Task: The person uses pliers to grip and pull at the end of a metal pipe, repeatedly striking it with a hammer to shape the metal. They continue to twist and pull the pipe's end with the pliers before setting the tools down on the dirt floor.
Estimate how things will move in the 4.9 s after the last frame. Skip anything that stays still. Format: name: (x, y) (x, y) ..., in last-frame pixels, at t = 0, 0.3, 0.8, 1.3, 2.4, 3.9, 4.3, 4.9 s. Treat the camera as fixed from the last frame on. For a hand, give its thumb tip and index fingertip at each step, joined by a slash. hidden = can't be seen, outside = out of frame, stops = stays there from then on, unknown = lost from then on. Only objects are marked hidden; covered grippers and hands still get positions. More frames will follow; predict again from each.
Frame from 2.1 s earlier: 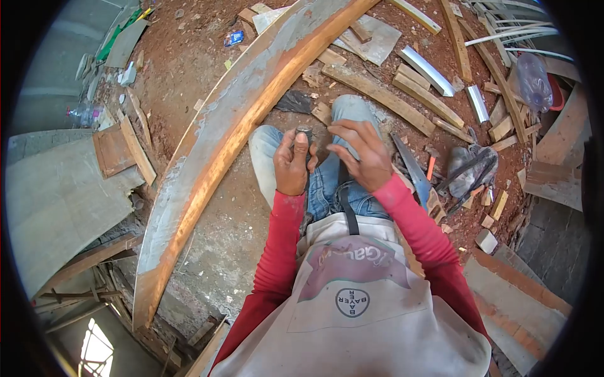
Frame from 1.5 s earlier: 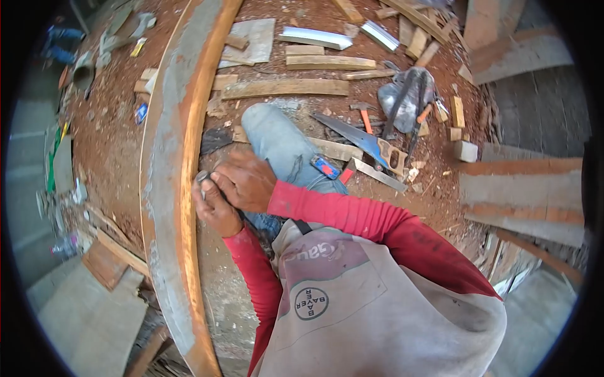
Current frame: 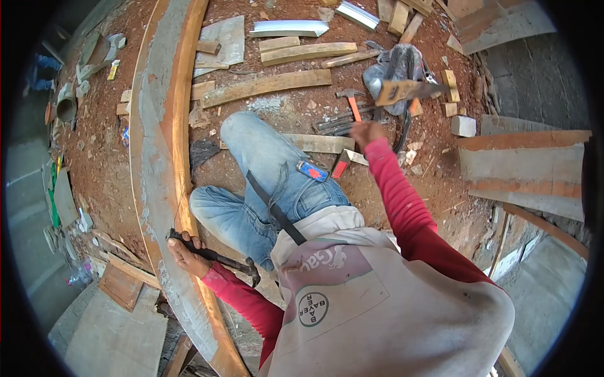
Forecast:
claw hammer with black grip and metal pipe handle: (213, 256) (213, 264) (197, 269) (196, 261) (184, 254) (194, 247) (192, 242) (187, 249)
long metal pincer pliers: (338, 125) (340, 125) (352, 116) (272, 118) (212, 215) (216, 219) (211, 194) (198, 194)
left hand: (169, 241)/(175, 235) (168, 254)/(174, 246) (161, 258)/(164, 245) (159, 253)/(162, 243) (171, 240)/(170, 227) (187, 240)/(188, 225) (183, 235)/(184, 221) (183, 244)/(179, 229)
right hand: (371, 118)/(360, 119) (337, 122)/(336, 127) (360, 108)/(353, 110) (289, 157)/(289, 146) (233, 219)/(237, 209) (252, 223)/(227, 193) (239, 175)/(210, 158) (199, 149)/(182, 152)

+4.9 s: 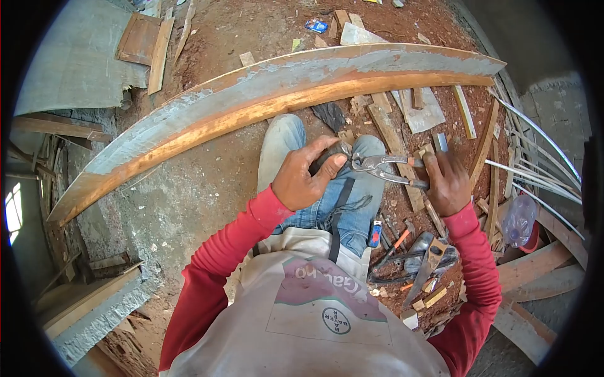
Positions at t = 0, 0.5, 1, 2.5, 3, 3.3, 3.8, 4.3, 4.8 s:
claw hammer with black grip and metal pipe handle: (323, 159) (326, 149) (314, 145) (313, 164) (319, 152) (319, 147) (310, 150) (313, 156) (310, 146)
long metal pincer pliers: (387, 169) (376, 180) (358, 185) (374, 174) (379, 176) (372, 182) (357, 184) (358, 191) (372, 177)
left hand: (341, 160)/(338, 145) (346, 146)/(345, 135) (329, 139)/(329, 133) (326, 160)/(329, 148) (339, 152)/(337, 134) (334, 147)/(345, 137) (329, 143)/(334, 138) (330, 150)/(341, 144) (327, 139)/(336, 139)
right hand: (425, 168)/(428, 158) (383, 210)/(388, 227) (364, 199)/(357, 223) (400, 178)/(411, 170) (387, 204)/(393, 188) (378, 213)/(374, 205) (355, 209)/(358, 217) (360, 215)/(358, 229) (385, 216)/(396, 180)

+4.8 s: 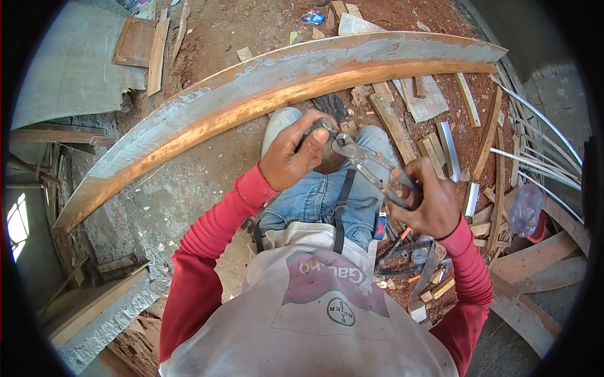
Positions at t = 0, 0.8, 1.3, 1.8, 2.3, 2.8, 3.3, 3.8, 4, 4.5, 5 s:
claw hammer with black grip and metal pipe handle: (308, 139) (308, 142) (313, 130) (314, 123) (301, 122) (310, 126) (306, 140) (287, 174) (307, 156) (287, 156) (303, 151)
long metal pincer pliers: (374, 169) (390, 148) (388, 150) (374, 154) (358, 153) (368, 165) (361, 182) (371, 167) (372, 188) (381, 149) (407, 177)
left hand: (325, 131)/(334, 131) (327, 137)/(331, 127) (332, 128)/(330, 117) (324, 117)/(327, 108) (311, 110)/(321, 105) (326, 120)/(340, 116) (316, 135)/(334, 140) (312, 126)/(336, 134) (321, 130)/(345, 139) (319, 104)/(345, 110) (306, 82)/(341, 96)
right hand: (389, 209)/(398, 171) (430, 148)/(437, 140) (411, 166)/(420, 156) (381, 180)/(395, 177) (359, 172)/(372, 177) (371, 193)/(368, 197) (363, 227)/(370, 211) (387, 192)/(399, 161) (387, 212)/(380, 196) (400, 180)/(419, 149) (414, 192)/(398, 193)

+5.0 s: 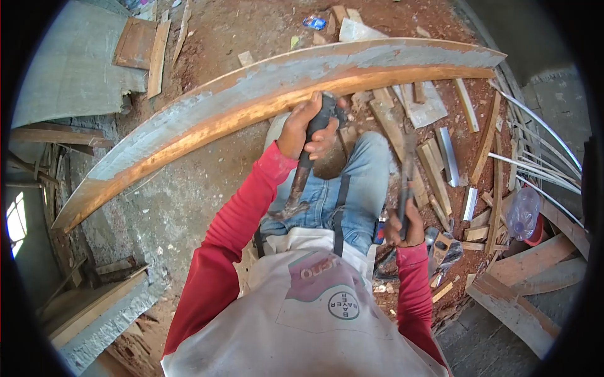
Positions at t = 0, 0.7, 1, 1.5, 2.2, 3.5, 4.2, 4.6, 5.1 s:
claw hammer with black grip and metal pipe handle: (307, 158) (317, 175) (315, 174) (303, 175) (357, 131) (345, 162) stops
long metal pincer pliers: (407, 184) (404, 235) (413, 215) (417, 206) (414, 234) stops
claw hammer with orange and black handle: (402, 241) (402, 241) (402, 241) (402, 241) (408, 234) (373, 158) (381, 164) (367, 165) (369, 166)
left hand: (311, 90)/(345, 104) (318, 121)/(343, 132) (318, 124)/(338, 130) (302, 124)/(309, 116) (366, 123)/(360, 131) (348, 164)/(338, 163) stops
right hand: (414, 198)/(399, 199) (407, 234)/(405, 226) (415, 222)/(411, 215) (402, 217)/(403, 213) (394, 239)/(400, 243) (371, 164)/(376, 166) (375, 166)/(378, 169) (363, 171)/(369, 172) (365, 172)/(369, 174)

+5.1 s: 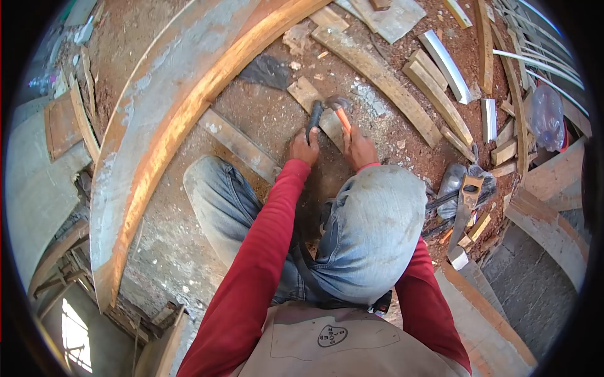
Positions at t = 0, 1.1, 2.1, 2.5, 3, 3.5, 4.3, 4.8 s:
claw hammer with black grip and metal pipe handle: (311, 127) (272, 204) (264, 282) (288, 295) (310, 289) (312, 273) (319, 236) (310, 228)
claw hammer with orange and black handle: (344, 123) hidden (412, 164) stops
left hand: (314, 128)/(309, 134) (281, 211)/(289, 210) (210, 229)/(293, 245) (254, 230)/(322, 269) (300, 225)/(340, 268) (293, 210)/(340, 235) (317, 206)/(311, 209) (323, 217)/(319, 194)
right hand: (342, 131)/(350, 130) (376, 180)/(384, 155) (424, 120)/(422, 117) (381, 254)/(363, 193) (354, 262)/(339, 216) (349, 220)/(325, 185) (409, 249)/(415, 245) (442, 250)/(440, 248)

